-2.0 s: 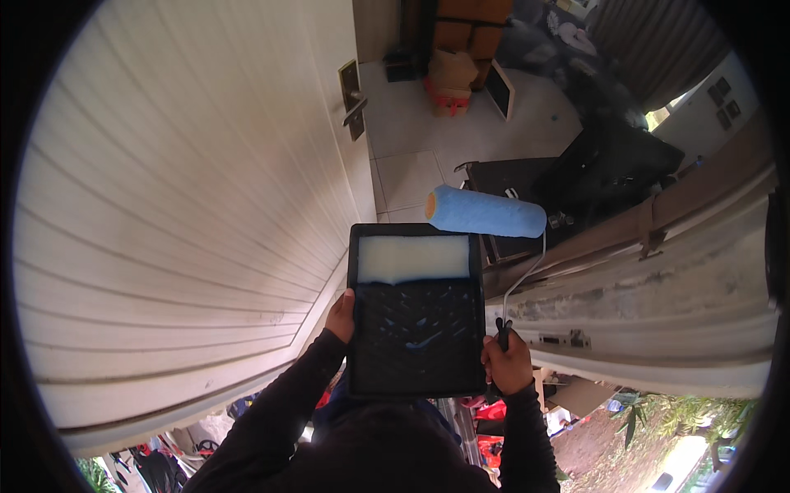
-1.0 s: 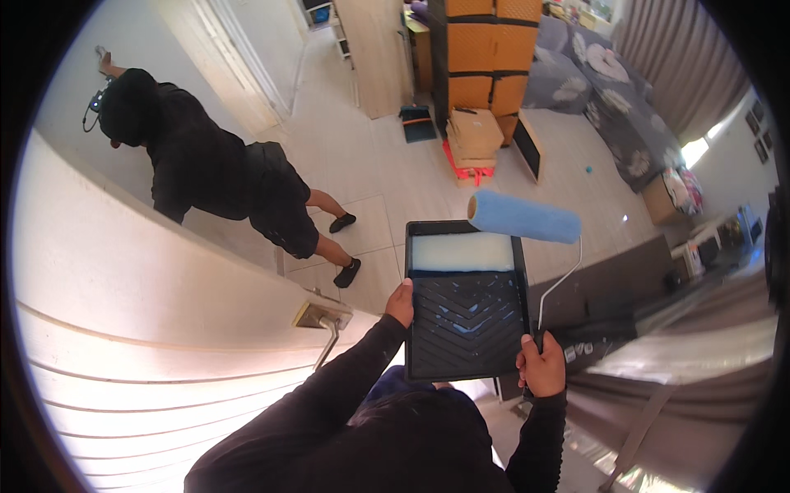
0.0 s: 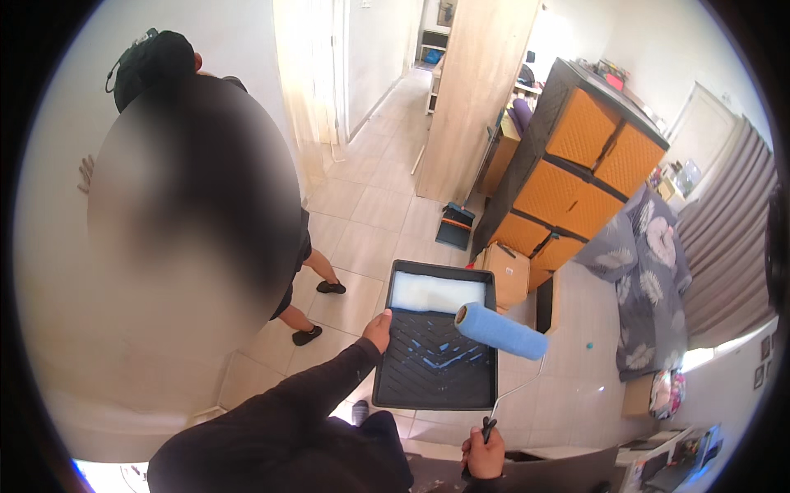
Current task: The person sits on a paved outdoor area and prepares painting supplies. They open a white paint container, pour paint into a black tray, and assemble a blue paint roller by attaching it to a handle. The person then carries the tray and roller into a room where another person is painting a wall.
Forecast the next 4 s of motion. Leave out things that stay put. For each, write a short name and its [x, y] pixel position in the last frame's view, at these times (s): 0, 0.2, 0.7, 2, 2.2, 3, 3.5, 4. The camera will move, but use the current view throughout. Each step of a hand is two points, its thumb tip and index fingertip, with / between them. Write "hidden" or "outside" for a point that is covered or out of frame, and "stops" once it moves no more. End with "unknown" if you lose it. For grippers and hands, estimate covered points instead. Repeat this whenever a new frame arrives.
black paint tray: [438, 334] [438, 313] [430, 262] [382, 137] [373, 126] [337, 104] [316, 98] [294, 96]
blue paint roller: [502, 332] [501, 308] [485, 228] [365, 81] [347, 70] [303, 58] [291, 55] [285, 59]
white mesh door curtain: [309, 86] [309, 86] [309, 86] [309, 86] [309, 86] [321, 50] [322, 40] [303, 40]
left hand: [388, 309]/[391, 314] [388, 292]/[390, 298] [377, 248]/[381, 258] [351, 139]/[357, 146] [344, 128]/[349, 134] [314, 109]/[319, 115] [293, 102]/[296, 111] [274, 102]/[278, 109]
right hand: [477, 428]/[474, 435] [488, 404]/[486, 410] [508, 301]/[508, 309] [393, 95]/[396, 99] [371, 80]/[372, 84] [323, 63]/[324, 65] [311, 58]/[313, 61] [309, 59]/[308, 60]

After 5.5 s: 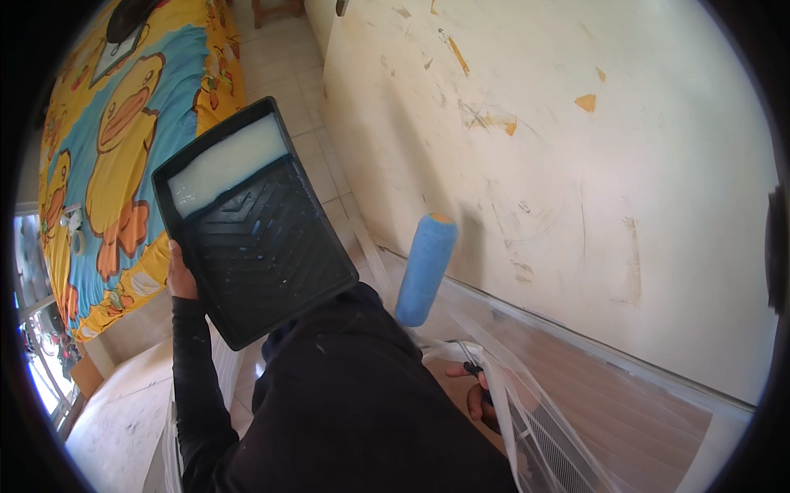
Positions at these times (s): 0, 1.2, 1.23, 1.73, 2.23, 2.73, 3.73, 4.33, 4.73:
black paint tray: [253, 224] [247, 218] [245, 219] [228, 204] [205, 160] [203, 80] outside outside outside
blue paint roller: [426, 271] [409, 183] [408, 176] outside outside outside outside outside outside
white mesh door curtain: [531, 413] [512, 385] [508, 380] [462, 336] stops
left hand: [171, 241]/[191, 238] [168, 247]/[180, 244] [167, 247]/[180, 245] [154, 236]/[178, 238] [137, 202]/[159, 200] [138, 130]/[158, 131] outside outside outside
right hand: [440, 374]/[426, 360] [426, 330]/[409, 291] [430, 320]/[407, 287] [324, 108]/[309, 110] outside outside outside outside outside

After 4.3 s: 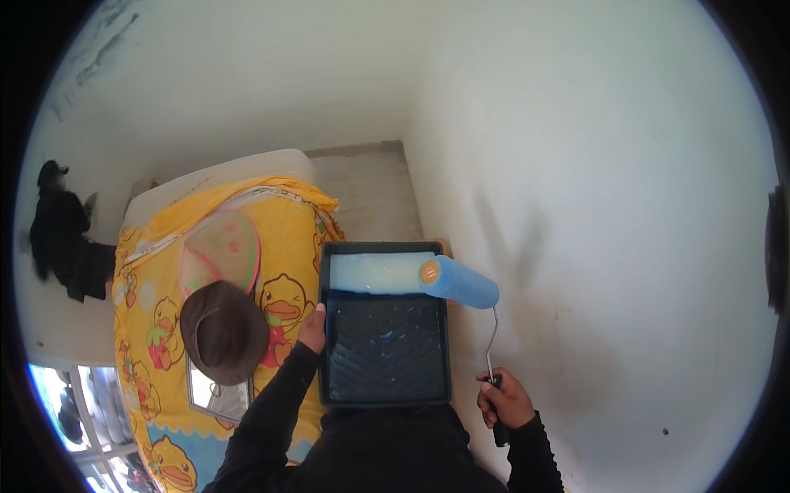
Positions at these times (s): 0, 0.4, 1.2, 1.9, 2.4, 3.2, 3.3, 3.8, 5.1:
black paint tray: [385, 323] [378, 267] [392, 203] [413, 172] [401, 166] [388, 159] [388, 160] [387, 179] [382, 220]
blue paint roller: [460, 282] [460, 270] [470, 270] [475, 280] [478, 257] [421, 188] [418, 185] [401, 206] [387, 234]
left hand: [319, 303]/[327, 311] [322, 243]/[332, 255] [344, 170]/[343, 190] [383, 137]/[379, 160] [355, 144]/[355, 165] [339, 166]/[342, 182] [339, 168]/[344, 184] [346, 188]/[352, 199] [346, 223]/[351, 231]
right hand: [483, 386]/[480, 380] [472, 365]/[470, 363] [473, 358]/[470, 357] [445, 359]/[443, 362] [467, 345]/[465, 348] [426, 237]/[428, 244] [422, 231]/[425, 237] [411, 245]/[416, 249] [393, 268]/[398, 269]

